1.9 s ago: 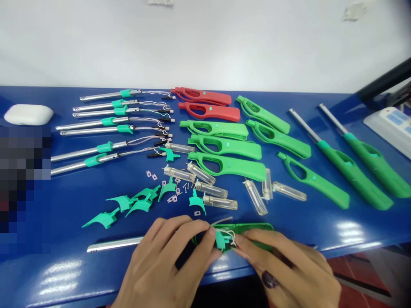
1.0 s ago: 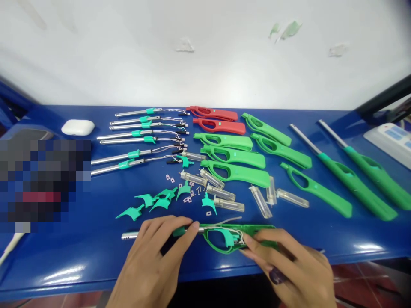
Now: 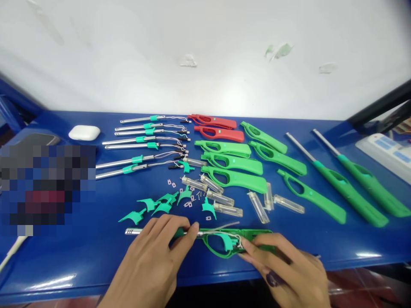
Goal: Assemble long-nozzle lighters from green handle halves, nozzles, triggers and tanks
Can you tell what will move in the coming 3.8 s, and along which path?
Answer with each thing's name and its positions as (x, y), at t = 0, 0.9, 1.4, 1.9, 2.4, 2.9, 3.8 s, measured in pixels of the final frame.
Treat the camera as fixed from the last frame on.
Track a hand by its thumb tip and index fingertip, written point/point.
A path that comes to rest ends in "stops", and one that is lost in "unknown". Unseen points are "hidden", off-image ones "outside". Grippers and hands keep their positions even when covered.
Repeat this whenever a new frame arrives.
red and purple handled screwdriver: (268, 274) (258, 261) (273, 265) (295, 231) (310, 208) stops
clear plastic fuel tank: (289, 204) (289, 204) (289, 204) (289, 204) (289, 204) (289, 204) (300, 205)
left hand: (169, 239)/(200, 226) (183, 240)/(207, 231) (179, 240)/(211, 232) (189, 239)/(208, 226) (204, 274)/(195, 203) (188, 246)/(200, 208) (199, 209)/(204, 217)
right hand: (254, 249)/(242, 243) (258, 237)/(229, 229) (265, 241)/(238, 231) unknown

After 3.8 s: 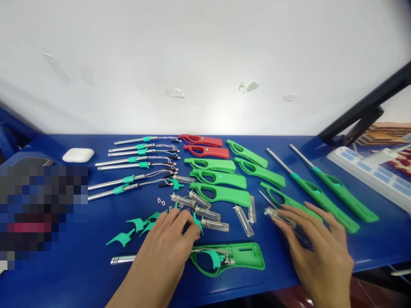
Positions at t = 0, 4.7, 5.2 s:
clear plastic fuel tank: (281, 217) (211, 279) (214, 279)
right hand: (281, 220)/(280, 214) (222, 264)/(205, 257) (228, 265)/(210, 262)

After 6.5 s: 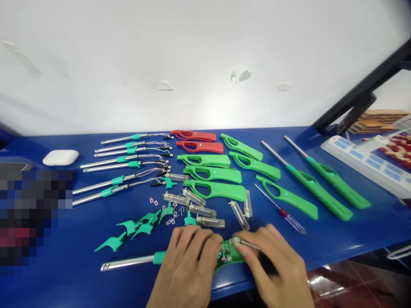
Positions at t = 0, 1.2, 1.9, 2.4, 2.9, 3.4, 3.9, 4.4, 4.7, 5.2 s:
clear plastic fuel tank: (245, 244) (241, 250) (239, 251) (237, 254) (238, 257) (241, 252) stops
left hand: (211, 250)/(223, 243) (207, 248)/(224, 244) (209, 253)/(222, 246) (209, 255)/(224, 249) (205, 253)/(223, 251) (208, 273)/(215, 249) unknown
right hand: (240, 242)/(236, 242) (237, 245)/(230, 242) (238, 250)/(229, 242) (233, 252)/(226, 244) (236, 252)/(229, 248) (237, 253)/(238, 248) (242, 249)/(232, 241) (245, 251)/(230, 243) (245, 250)/(228, 241) (254, 258)/(225, 238)

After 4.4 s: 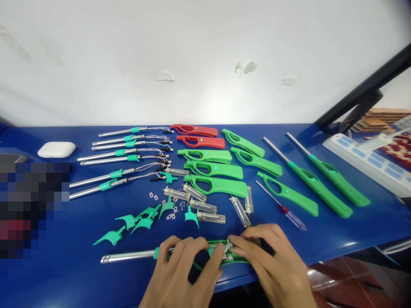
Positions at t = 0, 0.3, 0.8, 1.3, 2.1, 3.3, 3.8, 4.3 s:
green handle half cover: (288, 193) (288, 193) (288, 193) (288, 193) (288, 193) (287, 192) (293, 193) (224, 257)
right hand: (245, 246)/(231, 239) (245, 245)/(229, 237) (255, 253)/(225, 234) (250, 254)/(221, 231) (258, 255)/(233, 241) (289, 212)/(279, 197) (312, 211)/(304, 190) (256, 285)/(231, 248)

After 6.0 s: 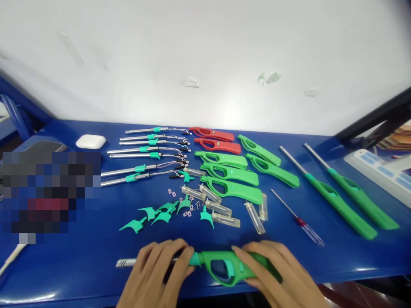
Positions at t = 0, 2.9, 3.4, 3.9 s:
green long-nozzle lighter body: (202, 259) (197, 284) (188, 269) (177, 253)
red and purple handled screwdriver: (299, 221) (299, 221) (299, 221) (319, 220)
green handle half cover: (243, 265) (237, 305) hidden hidden
left hand: (181, 268)/(193, 252) (170, 288)/(184, 288) unknown

